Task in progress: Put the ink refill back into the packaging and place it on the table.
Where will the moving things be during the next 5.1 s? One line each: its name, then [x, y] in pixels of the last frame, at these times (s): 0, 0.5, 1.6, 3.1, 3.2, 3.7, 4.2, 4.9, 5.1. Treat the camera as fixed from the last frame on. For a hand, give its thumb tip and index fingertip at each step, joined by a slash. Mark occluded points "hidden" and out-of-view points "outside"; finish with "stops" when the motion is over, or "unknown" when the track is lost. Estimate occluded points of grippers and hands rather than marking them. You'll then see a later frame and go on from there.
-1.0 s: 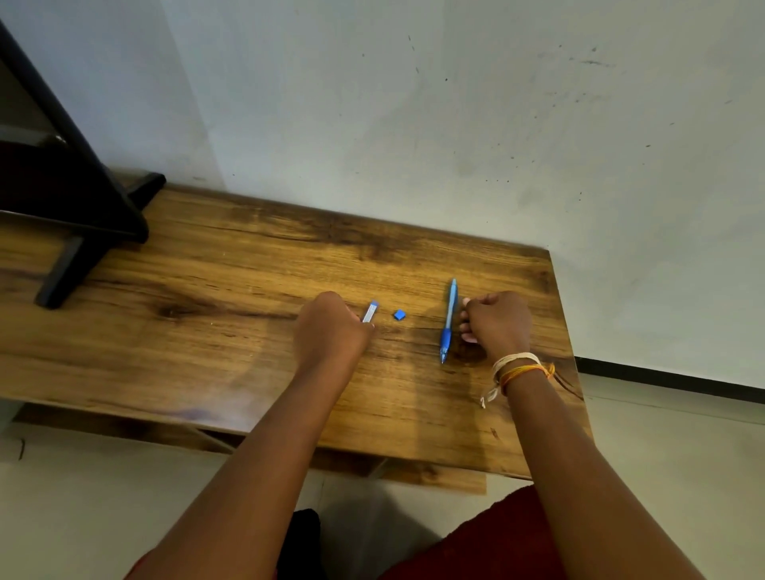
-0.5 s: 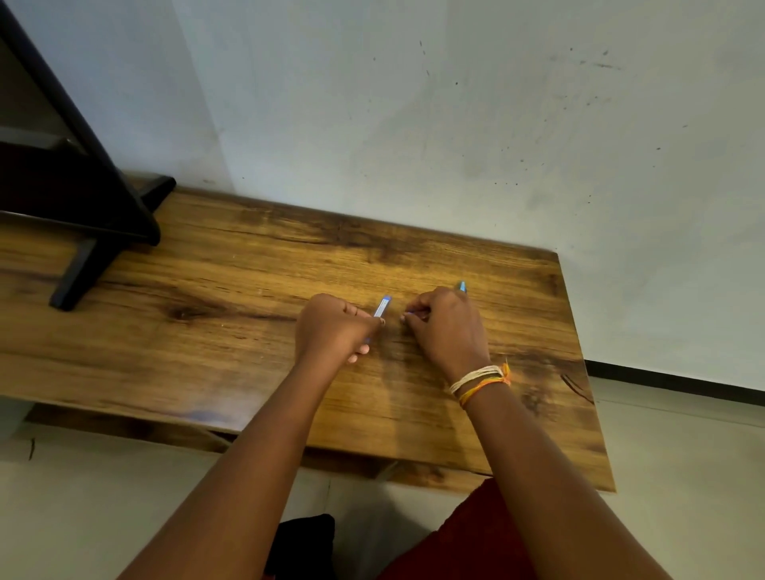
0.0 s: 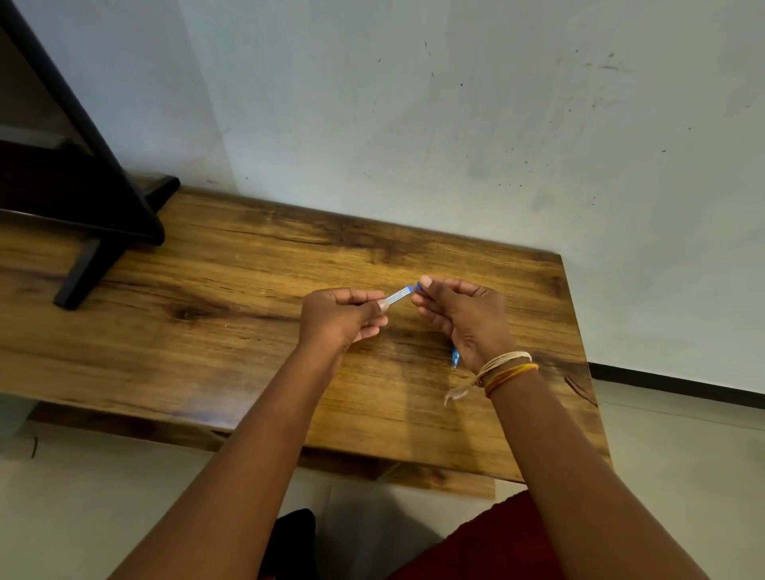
clear refill tube: [388, 300] [391, 301] [394, 300] [384, 291] [384, 290] [396, 284] [405, 289] [422, 308] [416, 299]
small blue tube cap: [416, 287] [420, 287] [423, 287] [416, 288] [415, 285] [422, 272] [424, 273] [433, 294] [427, 284]
blue pen: [455, 355] [455, 355] [455, 355] [455, 355] [455, 355] [455, 355] [455, 355] [459, 319] [445, 314]
left hand: [386, 304]/[385, 298] [389, 303]/[389, 296] [391, 303]/[393, 295] [399, 287]/[387, 283] [396, 286]/[385, 282] [393, 279]/[405, 290] [406, 289]/[423, 303] [423, 302]/[425, 312] [412, 294]/[411, 312]
right hand: [421, 281]/[422, 282] [423, 281]/[422, 280] [428, 280]/[427, 275] [422, 284]/[419, 279] [421, 285]/[416, 276] [430, 278]/[425, 270] [441, 287]/[426, 267] [446, 320]/[456, 338] [433, 315]/[442, 334]

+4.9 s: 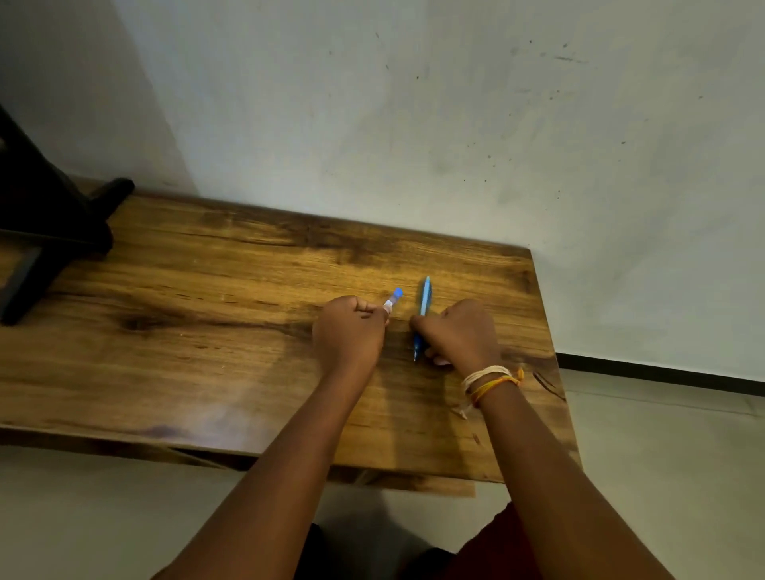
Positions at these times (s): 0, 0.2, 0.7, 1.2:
clear refill tube: [387, 307] [381, 299] [376, 318] [376, 319]
small blue tube cap: [397, 293] [390, 283] [375, 293] [374, 294]
blue pen: [421, 318] [407, 314] stops
left hand: [387, 302]/[389, 312] [375, 294]/[375, 312] [370, 308]/[370, 318] [362, 320]/[350, 278]
right hand: [411, 319]/[423, 337] [399, 315]/[408, 334] [402, 315]/[409, 327] [417, 318]/[418, 305]

